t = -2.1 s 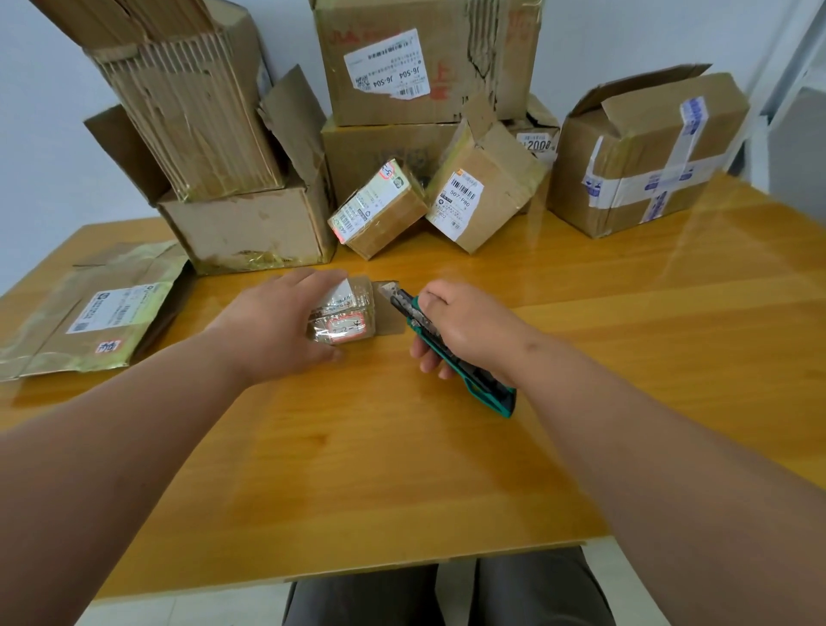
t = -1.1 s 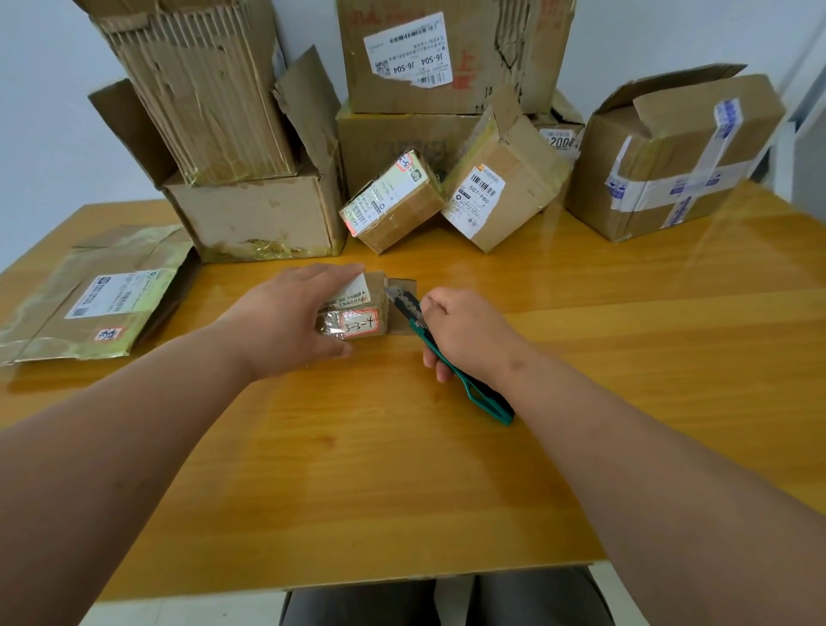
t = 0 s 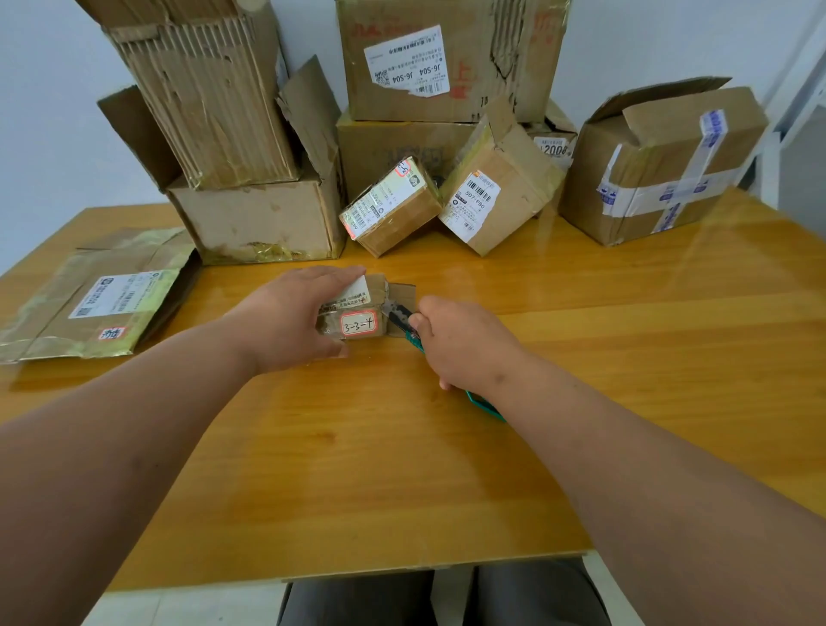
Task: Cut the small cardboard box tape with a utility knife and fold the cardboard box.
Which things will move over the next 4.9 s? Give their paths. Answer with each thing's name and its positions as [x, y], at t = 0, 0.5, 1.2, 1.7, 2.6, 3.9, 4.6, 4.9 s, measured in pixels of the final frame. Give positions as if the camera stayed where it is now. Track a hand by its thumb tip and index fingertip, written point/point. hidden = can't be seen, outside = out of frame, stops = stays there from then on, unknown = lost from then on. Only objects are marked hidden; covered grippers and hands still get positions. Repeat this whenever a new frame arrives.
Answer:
small cardboard box with red-bordered sticker: [351, 307] [351, 305] [386, 346] [399, 376] [375, 360] stops
green utility knife: [444, 363] [446, 373] [460, 354] [496, 354] [517, 398] [510, 396] [528, 415] [535, 422]
left hand: [351, 350]/[365, 257] [347, 349]/[361, 255] [336, 348]/[386, 268] [383, 412]/[394, 321] [389, 393]/[390, 326] [391, 391]/[391, 323] [390, 393]/[400, 315] [390, 395]/[398, 304]
right hand: [411, 317]/[423, 335] [422, 332]/[429, 355] [417, 305]/[428, 298] [462, 307]/[462, 292] [461, 350]/[451, 330] [459, 352]/[445, 330] [465, 376]/[443, 353] [467, 386]/[441, 363]

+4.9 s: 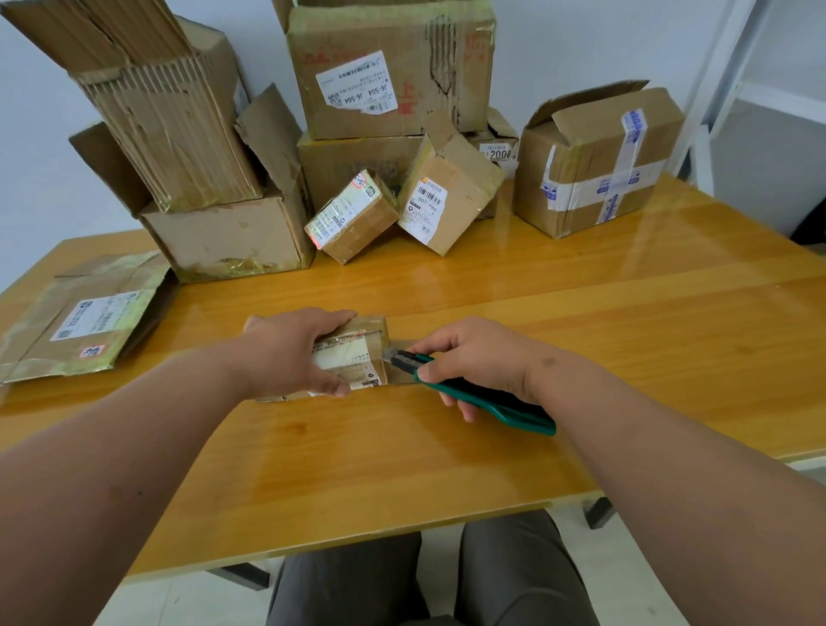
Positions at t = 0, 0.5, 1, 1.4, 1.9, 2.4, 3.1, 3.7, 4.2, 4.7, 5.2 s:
small cardboard box with red-bordered sticker: [341, 358] [352, 349] [349, 354] [344, 356] [349, 354] [349, 352] [357, 352] [351, 354] [349, 354] [349, 348] [346, 347]
green utility knife: [474, 391] [490, 370] [368, 301] [359, 299] [390, 294] [453, 278] [513, 326] [522, 301] stops
left hand: [355, 385]/[359, 303] [324, 384]/[326, 321] [320, 380]/[321, 312] [320, 379]/[319, 313] [316, 377]/[320, 311] [318, 375]/[324, 311] [328, 334]/[323, 316] [337, 336]/[323, 325] [308, 326]/[323, 313] [313, 290]/[309, 297] [287, 320]/[329, 301]
right hand: [421, 370]/[398, 352] [448, 353]/[441, 349] [343, 309]/[320, 315] [331, 319]/[311, 318] [349, 325]/[344, 317] [428, 285]/[402, 297] [497, 325]/[483, 316] [379, 337]/[378, 340] [378, 341]/[377, 340] [376, 339]/[354, 310] [367, 354]/[365, 348]

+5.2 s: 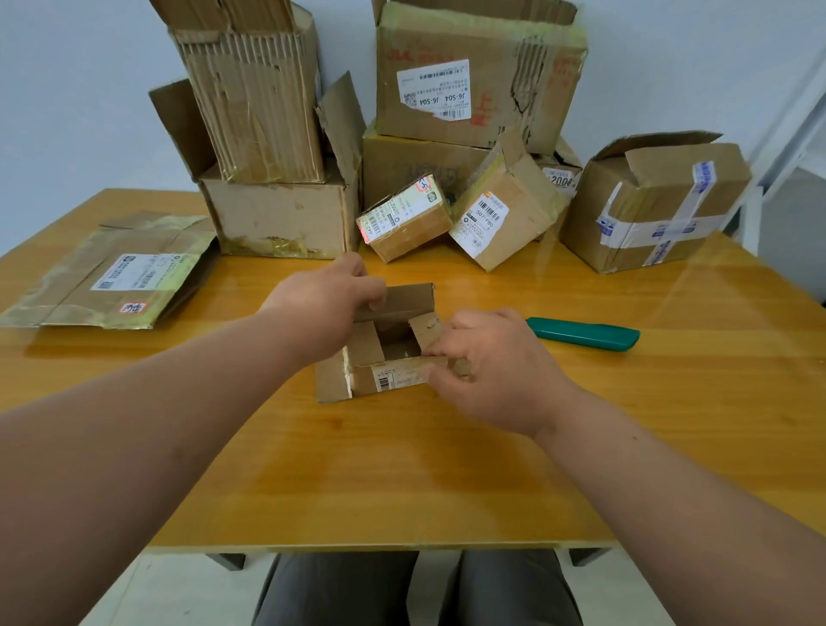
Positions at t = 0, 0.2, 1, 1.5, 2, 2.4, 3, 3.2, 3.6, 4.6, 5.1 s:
small cardboard box with red-bordered sticker: [395, 348] [395, 350] [394, 333] [412, 300] [369, 355] [378, 376] [383, 372] [380, 371] [380, 370] [304, 366] [88, 266]
left hand: [337, 311]/[381, 300] [397, 309]/[383, 301] [355, 323]/[398, 277] [349, 262]/[373, 242] [307, 328]/[336, 316] [349, 361]/[372, 321] [384, 366]/[377, 318] [382, 372]/[385, 323] [381, 371]/[370, 316] [269, 311]/[273, 256] [111, 281]/[65, 214]
right hand: [421, 361]/[415, 353] [427, 358]/[419, 361] [416, 339]/[446, 299] [468, 290]/[464, 291] [426, 384]/[405, 371] [403, 374]/[397, 354] [384, 377]/[399, 319] [380, 377]/[387, 326] [381, 380]/[396, 332] [347, 350]/[354, 309] [168, 289]/[160, 266]

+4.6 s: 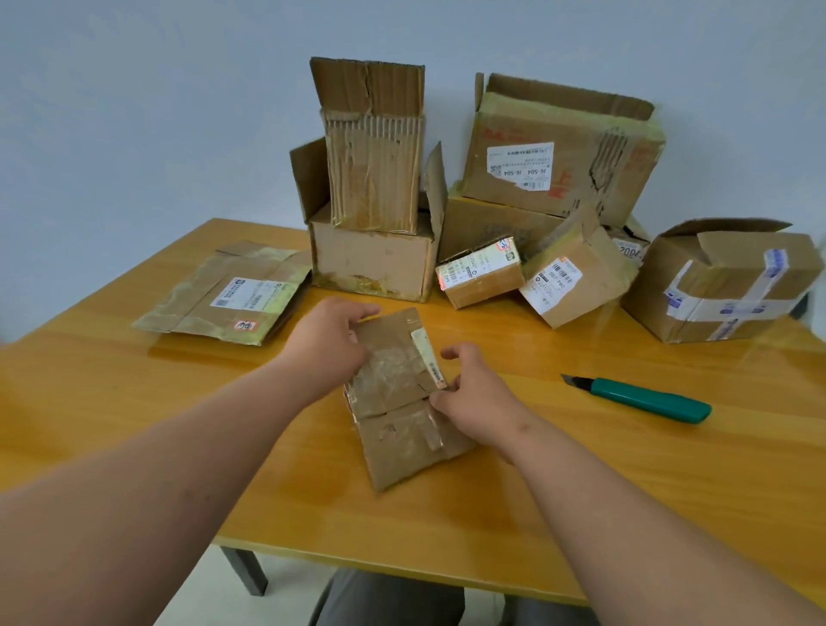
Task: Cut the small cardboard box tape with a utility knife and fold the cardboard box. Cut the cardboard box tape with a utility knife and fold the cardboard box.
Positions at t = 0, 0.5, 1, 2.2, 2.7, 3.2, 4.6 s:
small cardboard box with red-bordered sticker: [404, 398] [255, 296] [247, 290] [260, 278] stops
cardboard box with exposed corrugation: [374, 165] [374, 165] [374, 165] [378, 158] [379, 150] [417, 223] [439, 318]
left hand: [369, 344]/[377, 296] [243, 303]/[216, 244] [243, 292]/[240, 285] [336, 108]/[333, 34] [346, 92]/[365, 85] [444, 259]/[559, 157] [378, 303]/[403, 262]
right hand: [431, 388]/[438, 350] [286, 314]/[281, 294] [246, 309]/[254, 304] [399, 129]/[407, 94] [427, 107]/[429, 97] [604, 198]/[602, 180] [515, 317]/[527, 283]

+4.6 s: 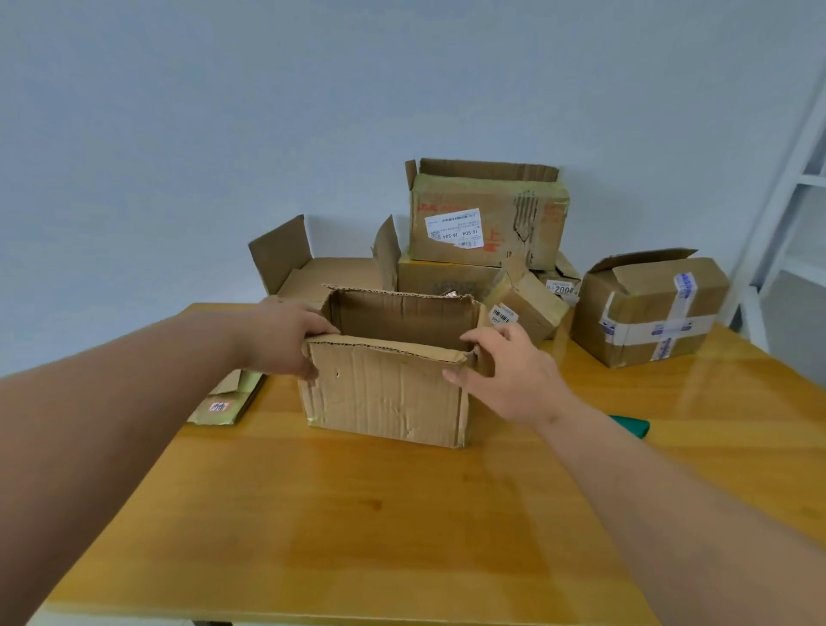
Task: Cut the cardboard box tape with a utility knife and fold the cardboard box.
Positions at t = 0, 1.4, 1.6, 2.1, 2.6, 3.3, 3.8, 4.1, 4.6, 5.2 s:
green utility knife: [627, 426] [627, 426] [595, 428] [611, 449] [611, 444] [602, 454] [601, 445] [594, 451] [599, 465] [605, 496]
cardboard box with exposed corrugation: [390, 372] [385, 399] [383, 401] [378, 402] stops
left hand: [324, 366]/[347, 328] [424, 385]/[411, 357] [435, 392]/[410, 362] [452, 394]/[431, 356] [449, 395]/[431, 355] [452, 391]/[433, 354] [445, 394]/[433, 356] [445, 392]/[431, 356] [443, 393]/[430, 358] [450, 395]/[430, 358]
right hand: [445, 364]/[458, 332] [529, 384]/[521, 374] [576, 437]/[573, 416] [581, 445]/[582, 424] [543, 418]/[529, 413] [547, 418]/[538, 436] [545, 408]/[538, 426] [538, 419]/[531, 436] [541, 430]/[546, 453] [542, 458]/[554, 481]

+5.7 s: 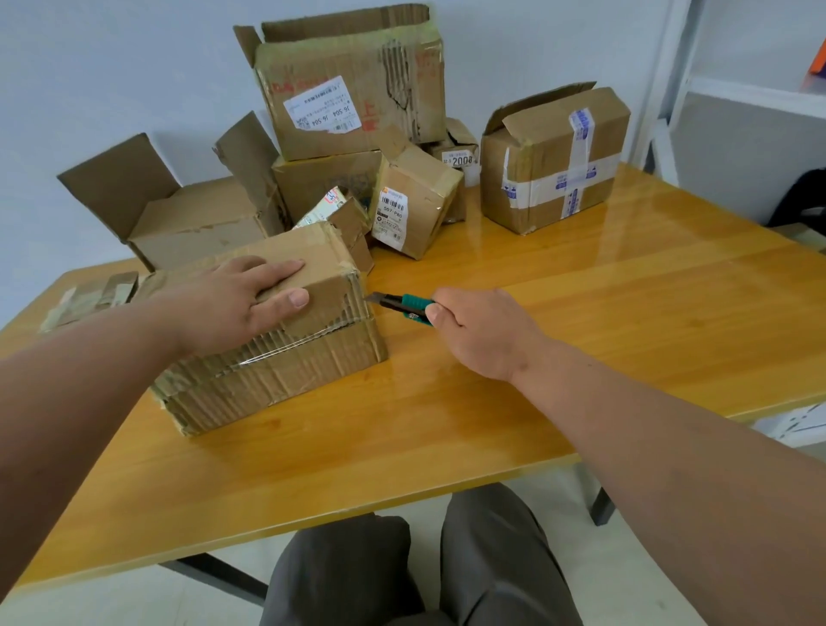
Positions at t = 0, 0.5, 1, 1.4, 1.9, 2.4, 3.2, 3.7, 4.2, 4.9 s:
green utility knife: [443, 314] [440, 307] [441, 319] [445, 327] [447, 320] [446, 310] [449, 334] [452, 344] [454, 332] [298, 377]
left hand: [301, 292]/[303, 260] [301, 293]/[303, 258] [303, 293]/[304, 258] [303, 292]/[304, 258] [302, 291]/[305, 259] [299, 288]/[307, 260] [300, 290]/[309, 260] [303, 283]/[304, 258] [273, 289]/[275, 274] [219, 302]/[239, 282]
right hand: [428, 301]/[435, 322] [429, 297]/[438, 319] [424, 309]/[433, 328] [429, 312]/[439, 331] [435, 307]/[447, 324] [430, 297]/[444, 319] [426, 321]/[444, 338] [425, 334]/[453, 350] [432, 316]/[448, 345] [266, 390]/[275, 363]

